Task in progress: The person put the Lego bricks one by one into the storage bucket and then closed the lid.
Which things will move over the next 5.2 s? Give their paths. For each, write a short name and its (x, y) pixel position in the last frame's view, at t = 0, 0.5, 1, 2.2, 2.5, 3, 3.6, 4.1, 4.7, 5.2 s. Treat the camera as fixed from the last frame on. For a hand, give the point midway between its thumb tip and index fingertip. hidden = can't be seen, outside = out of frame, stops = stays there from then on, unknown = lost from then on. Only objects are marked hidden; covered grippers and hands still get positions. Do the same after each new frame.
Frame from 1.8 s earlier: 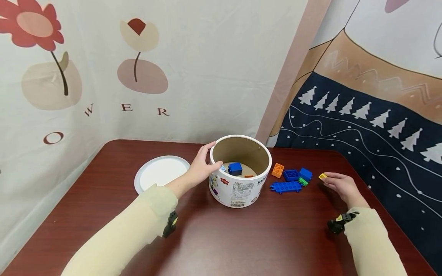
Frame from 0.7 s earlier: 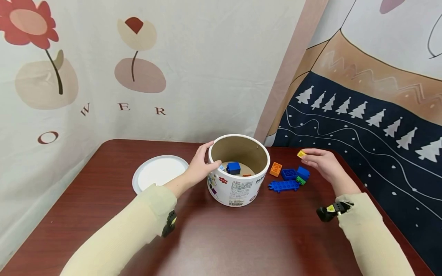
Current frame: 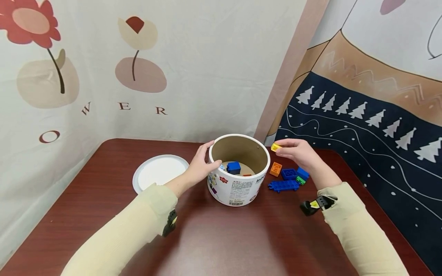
small yellow brick: (275, 147) (258, 149) (252, 154) hidden hidden hidden hidden hidden hidden hidden
tall blue block: (303, 173) (303, 173) (303, 173) (303, 173) (302, 172) (303, 172) (306, 171) (307, 163) (297, 154) (282, 146)
right hand: (269, 147) (254, 149) (250, 147) (304, 161) (301, 168) (300, 172) (304, 166) (304, 159) (294, 149) (280, 141)

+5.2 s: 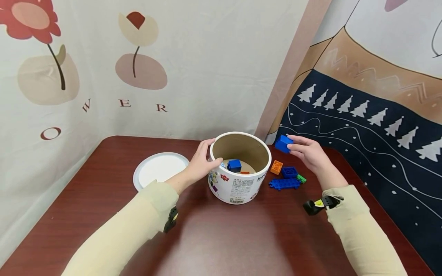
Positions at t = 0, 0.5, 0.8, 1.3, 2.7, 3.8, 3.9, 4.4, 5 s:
tall blue block: (284, 144) (265, 144) (254, 146) (248, 149) hidden hidden hidden hidden hidden
small green brick: (301, 179) (301, 179) (301, 179) (301, 179) (301, 179) (301, 178) (302, 177) (308, 171) (305, 158)
right hand: (282, 140) (263, 140) (252, 143) (246, 145) (302, 171) (298, 179) (299, 179) (305, 172) (301, 158)

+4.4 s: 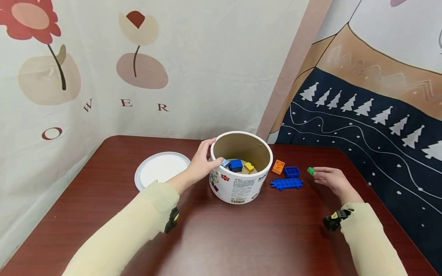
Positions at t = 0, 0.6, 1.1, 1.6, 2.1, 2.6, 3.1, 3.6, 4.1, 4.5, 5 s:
small green brick: (311, 171) (308, 158) (298, 146) (280, 139) (260, 139) (249, 149) hidden hidden hidden hidden hidden
right hand: (307, 172) (303, 158) (295, 146) (276, 138) (256, 138) (252, 139) (279, 146) (295, 172) (292, 177) (287, 182) (287, 188)

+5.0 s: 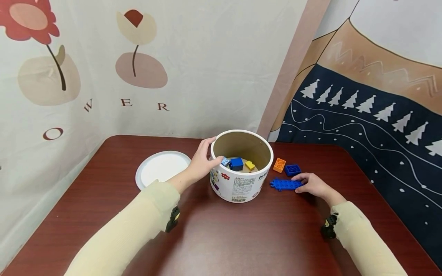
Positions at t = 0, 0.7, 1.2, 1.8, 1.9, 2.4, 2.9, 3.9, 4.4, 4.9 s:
long flat blue Lego base: (286, 185) (294, 176) (296, 165) (299, 155) (299, 154) (295, 143) (278, 136) (247, 144) (242, 169) (242, 169)
right hand: (287, 187) (295, 178) (297, 166) (302, 157) (302, 155) (299, 146) (281, 138) (253, 139) (271, 136) (289, 148)

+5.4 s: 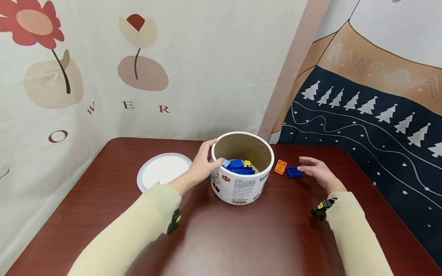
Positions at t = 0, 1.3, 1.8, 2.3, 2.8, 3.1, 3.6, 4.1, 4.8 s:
dark blue rectangular brick: (294, 172) (296, 168) (300, 163) (299, 156) (295, 153) (290, 148) (276, 144) (260, 146) hidden
right hand: (294, 162) (292, 167) (295, 162) (294, 155) (291, 151) (286, 146) (272, 142) (257, 145) (266, 137)

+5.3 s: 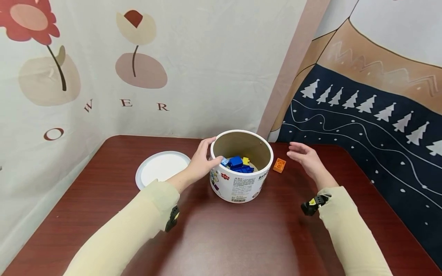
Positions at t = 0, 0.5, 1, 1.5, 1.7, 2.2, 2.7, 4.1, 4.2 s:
orange brick: (279, 165) (279, 165) (278, 166) (285, 164) (289, 163) (293, 158) (293, 150) (263, 145) (262, 145)
right hand: (283, 147) (277, 160) (275, 165) (282, 163) (285, 162) (290, 157) (288, 149) (258, 144) (257, 144)

